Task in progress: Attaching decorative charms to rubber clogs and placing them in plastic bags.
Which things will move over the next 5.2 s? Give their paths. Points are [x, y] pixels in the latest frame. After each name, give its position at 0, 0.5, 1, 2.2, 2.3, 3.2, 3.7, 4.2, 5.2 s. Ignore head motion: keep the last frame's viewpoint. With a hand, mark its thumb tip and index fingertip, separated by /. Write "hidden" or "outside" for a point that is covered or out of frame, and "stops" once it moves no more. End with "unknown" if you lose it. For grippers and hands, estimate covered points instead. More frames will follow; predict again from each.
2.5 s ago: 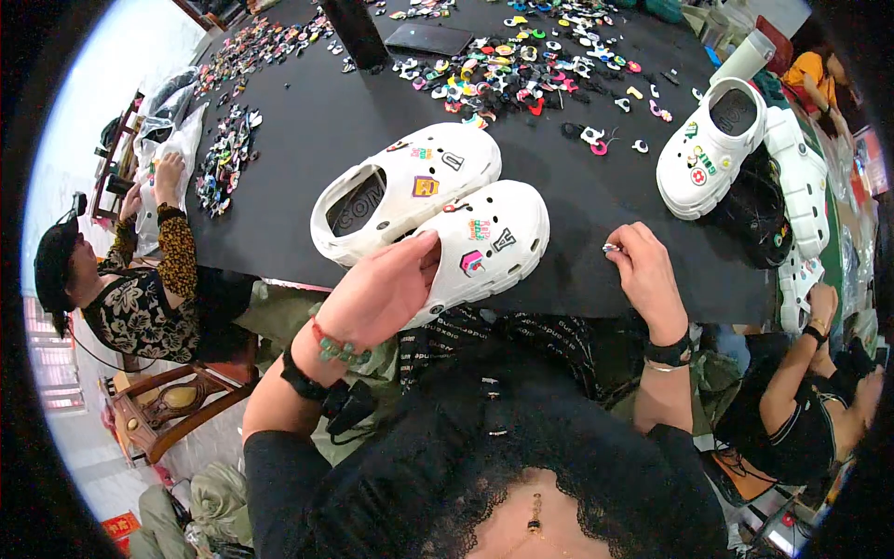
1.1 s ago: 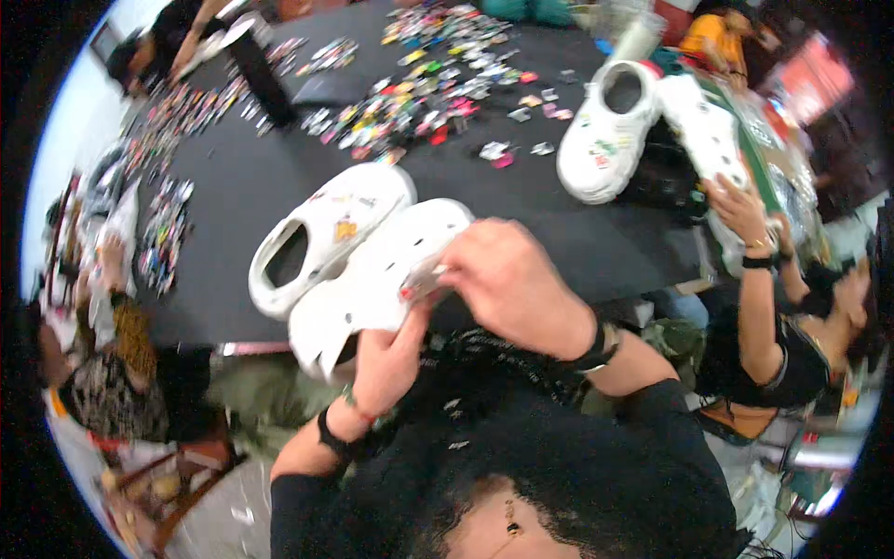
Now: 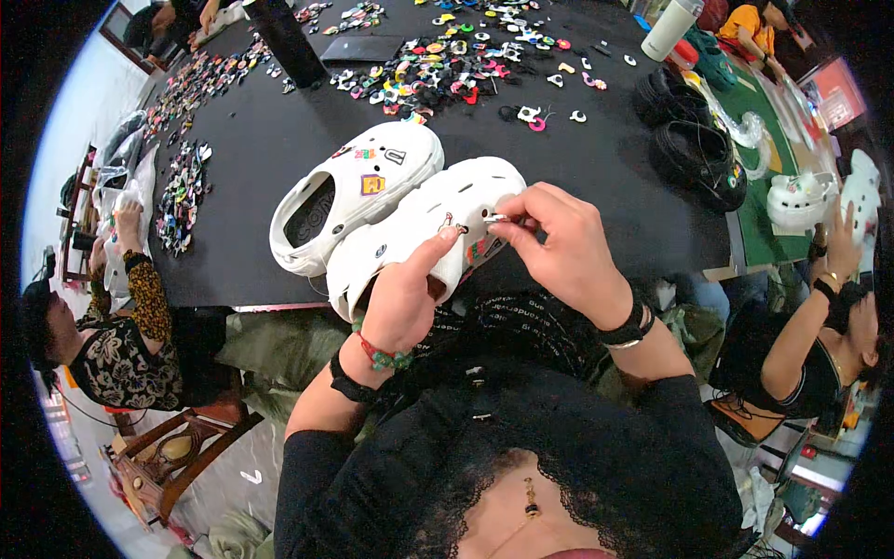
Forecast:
white clog with pink letter charm: [426, 235] [426, 237] [422, 231] [429, 232] [429, 235] [459, 243] [452, 255] stops
blue bicycle charm: [493, 218] [491, 227] [483, 220] [490, 214] [484, 203] [479, 185] stops
rainbow-striped charm: [528, 113] [528, 113] [528, 113] [528, 113] [528, 113] [528, 113] [528, 113] [528, 114] [544, 95]
left hand: [450, 230]/[454, 202] [456, 243]/[462, 221] [440, 242]/[442, 219] [454, 236]/[456, 207] [439, 216]/[451, 197] [417, 273]/[438, 237] [355, 237]/[361, 204] [307, 202]/[323, 198] [366, 162]/[379, 152]
right hand: [499, 228]/[512, 219] [497, 229]/[512, 223] [488, 229]/[499, 219] [487, 226]/[479, 166] [491, 225]/[483, 164] [504, 262]/[483, 165] [556, 176]/[539, 138] [527, 132]/[524, 106] [543, 103]/[539, 96]

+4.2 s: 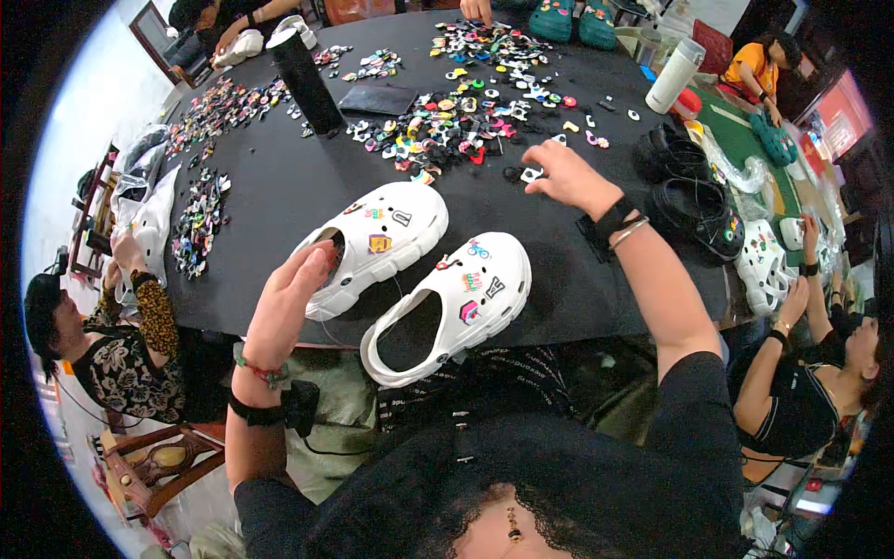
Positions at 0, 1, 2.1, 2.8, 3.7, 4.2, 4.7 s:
rainbow-striped charm: [532, 173] [546, 158] [419, 193] [426, 206] [429, 221] [426, 220] [416, 202]
left hand: [319, 252]/[334, 248] [375, 218]/[389, 208] [401, 229]/[410, 213] [404, 238]/[411, 214] [408, 251]/[411, 219] [407, 254]/[409, 217] [379, 212]/[400, 204]
right hand: [531, 191]/[528, 165] [545, 165]/[542, 158] [421, 208]/[425, 193] [426, 207]/[417, 169] [432, 224]/[402, 167] [431, 226]/[400, 177] [438, 198]/[430, 167]

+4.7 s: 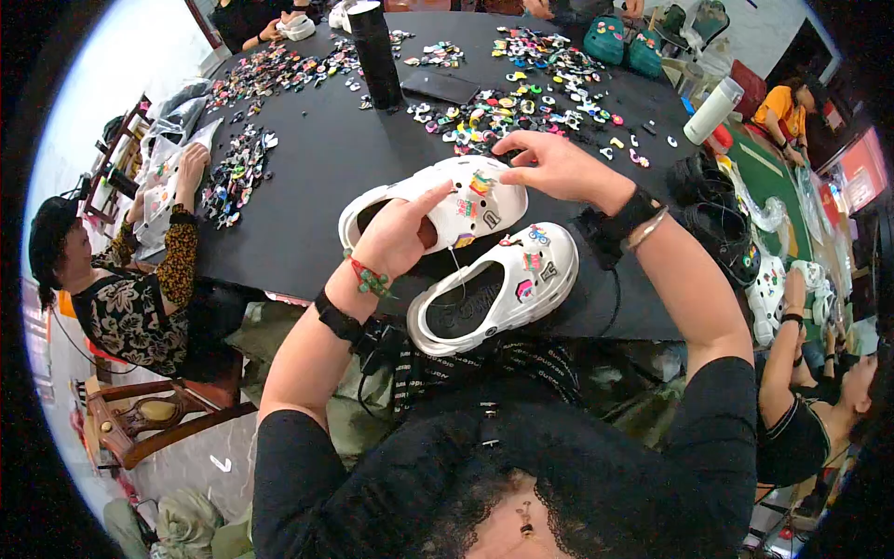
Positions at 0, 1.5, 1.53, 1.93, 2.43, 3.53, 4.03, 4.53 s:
white clog with pink letter charm: [497, 291] [461, 274] [460, 274] [461, 276] [525, 281] [723, 189] [728, 176] [734, 176]
white clog with orange letter charm: [436, 207] [432, 200] [432, 200] [421, 211] [501, 177] [746, 174] [749, 171] hidden
rainbow-striped charm: [481, 183] [444, 176] [443, 176] [450, 172] hidden hidden hidden hidden
left hand: [445, 186]/[463, 183] [373, 165]/[427, 191] [372, 167]/[426, 193] [317, 221]/[347, 215] [294, 232]/[307, 220] [378, 257]/[380, 249] [380, 258]/[382, 250] [392, 260]/[392, 251]
right hand: [501, 183]/[494, 155] [432, 257]/[430, 252] [432, 258]/[432, 254] [429, 261]/[430, 256] [551, 245]/[549, 229] [744, 181]/[751, 192] [754, 175]/[761, 189] [759, 182]/[770, 178]

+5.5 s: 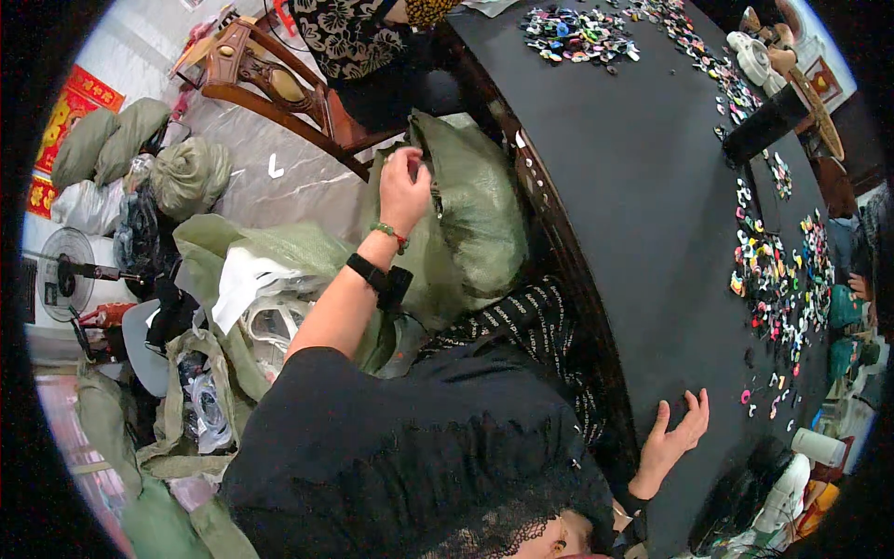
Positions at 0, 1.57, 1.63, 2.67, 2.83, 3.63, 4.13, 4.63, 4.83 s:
pair of white clogs with colorful picture charms: hidden hidden hidden [370, 98] [400, 87] [657, 259] [692, 299] [682, 296] [682, 296]
clear plastic bag: hidden hidden hidden [363, 114] [390, 87] [653, 249] [682, 289] stops
left hand: [424, 169]/[418, 152] [441, 202]/[433, 210] [439, 205]/[434, 215] [264, 110]/[278, 98] [267, 101]/[259, 74] [586, 191]/[591, 176] [609, 259]/[612, 248] [653, 154]/[650, 146] [657, 171]/[648, 174]

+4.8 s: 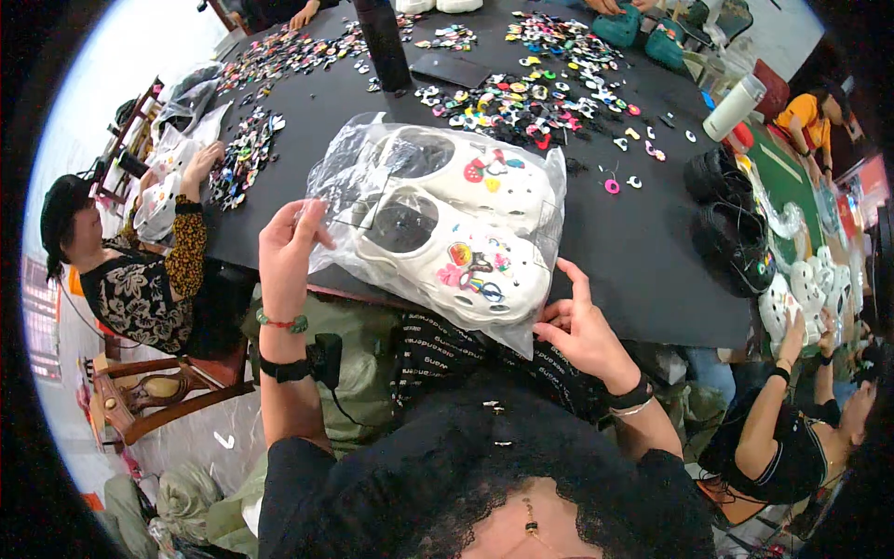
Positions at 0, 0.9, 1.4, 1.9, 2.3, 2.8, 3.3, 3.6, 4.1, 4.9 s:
pair of white clogs with colorful picture charms: [454, 221] [474, 227] [477, 230] [479, 230] [477, 234] [480, 233] [478, 232] [478, 232] [492, 231] [403, 222]
clear plastic bag: [440, 226] [463, 233] [462, 237] [468, 238] [467, 238] [468, 238] [469, 238] [473, 236] [482, 231] [564, 241]
left hand: [316, 204]/[324, 207] [311, 276]/[326, 279] [335, 182]/[325, 147] [352, 164]/[352, 163] [346, 173]/[341, 172] [348, 165]/[348, 166] [358, 207]/[355, 187] [402, 233]/[406, 184] [456, 244]/[455, 179] [366, 238]/[361, 222]
right hand: [538, 327]/[561, 262] [607, 274]/[613, 242] [624, 246]/[620, 224] [566, 180]/[569, 187] [576, 184]/[578, 186] [574, 178]/[575, 189] [569, 190]/[570, 199] [565, 188]/[565, 195] [563, 186]/[562, 191] [677, 195]/[679, 194]

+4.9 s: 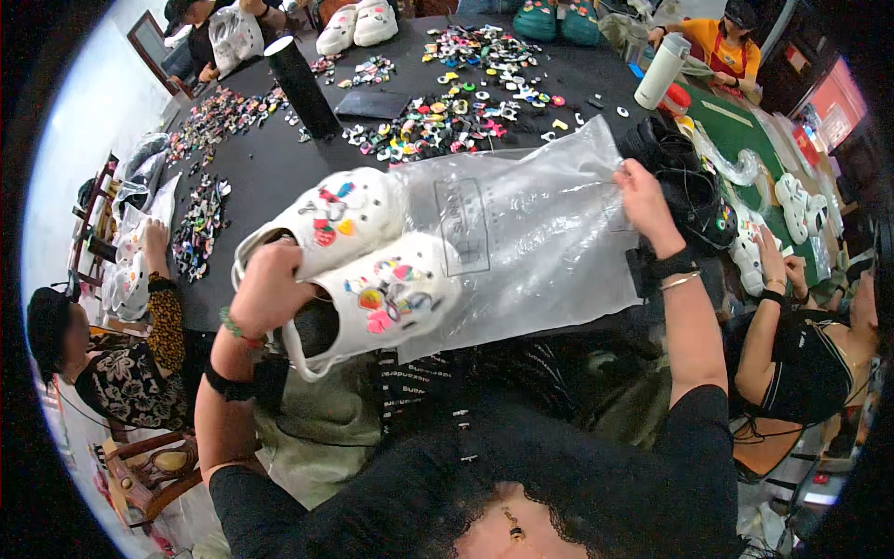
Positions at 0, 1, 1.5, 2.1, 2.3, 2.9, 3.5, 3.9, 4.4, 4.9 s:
pair of white clogs with colorful picture charms: [346, 266] [338, 261] [339, 260] [339, 260] [339, 260] [339, 260] [339, 257] [363, 262] [391, 263] [393, 266]
clear plastic bag: [514, 246] [541, 256] [540, 251] [604, 222] [636, 200] [764, 123] hidden hidden hidden hidden
left hand: [316, 287]/[309, 273] [328, 269]/[297, 265] [281, 306]/[267, 261] [267, 287]/[250, 244] [268, 287]/[252, 245] [284, 287]/[267, 251] [317, 265]/[294, 261] [338, 278]/[317, 270] [371, 277]/[357, 249] [368, 282]/[355, 248]
right hand: [616, 174]/[618, 173] [583, 343]/[556, 274] [598, 308]/[566, 285] [704, 255]/[681, 221] [727, 244]/[715, 207] [806, 130]/[813, 129] [629, 234]/[625, 219] [568, 277]/[563, 261] [528, 305]/[522, 290] [519, 309]/[513, 290]

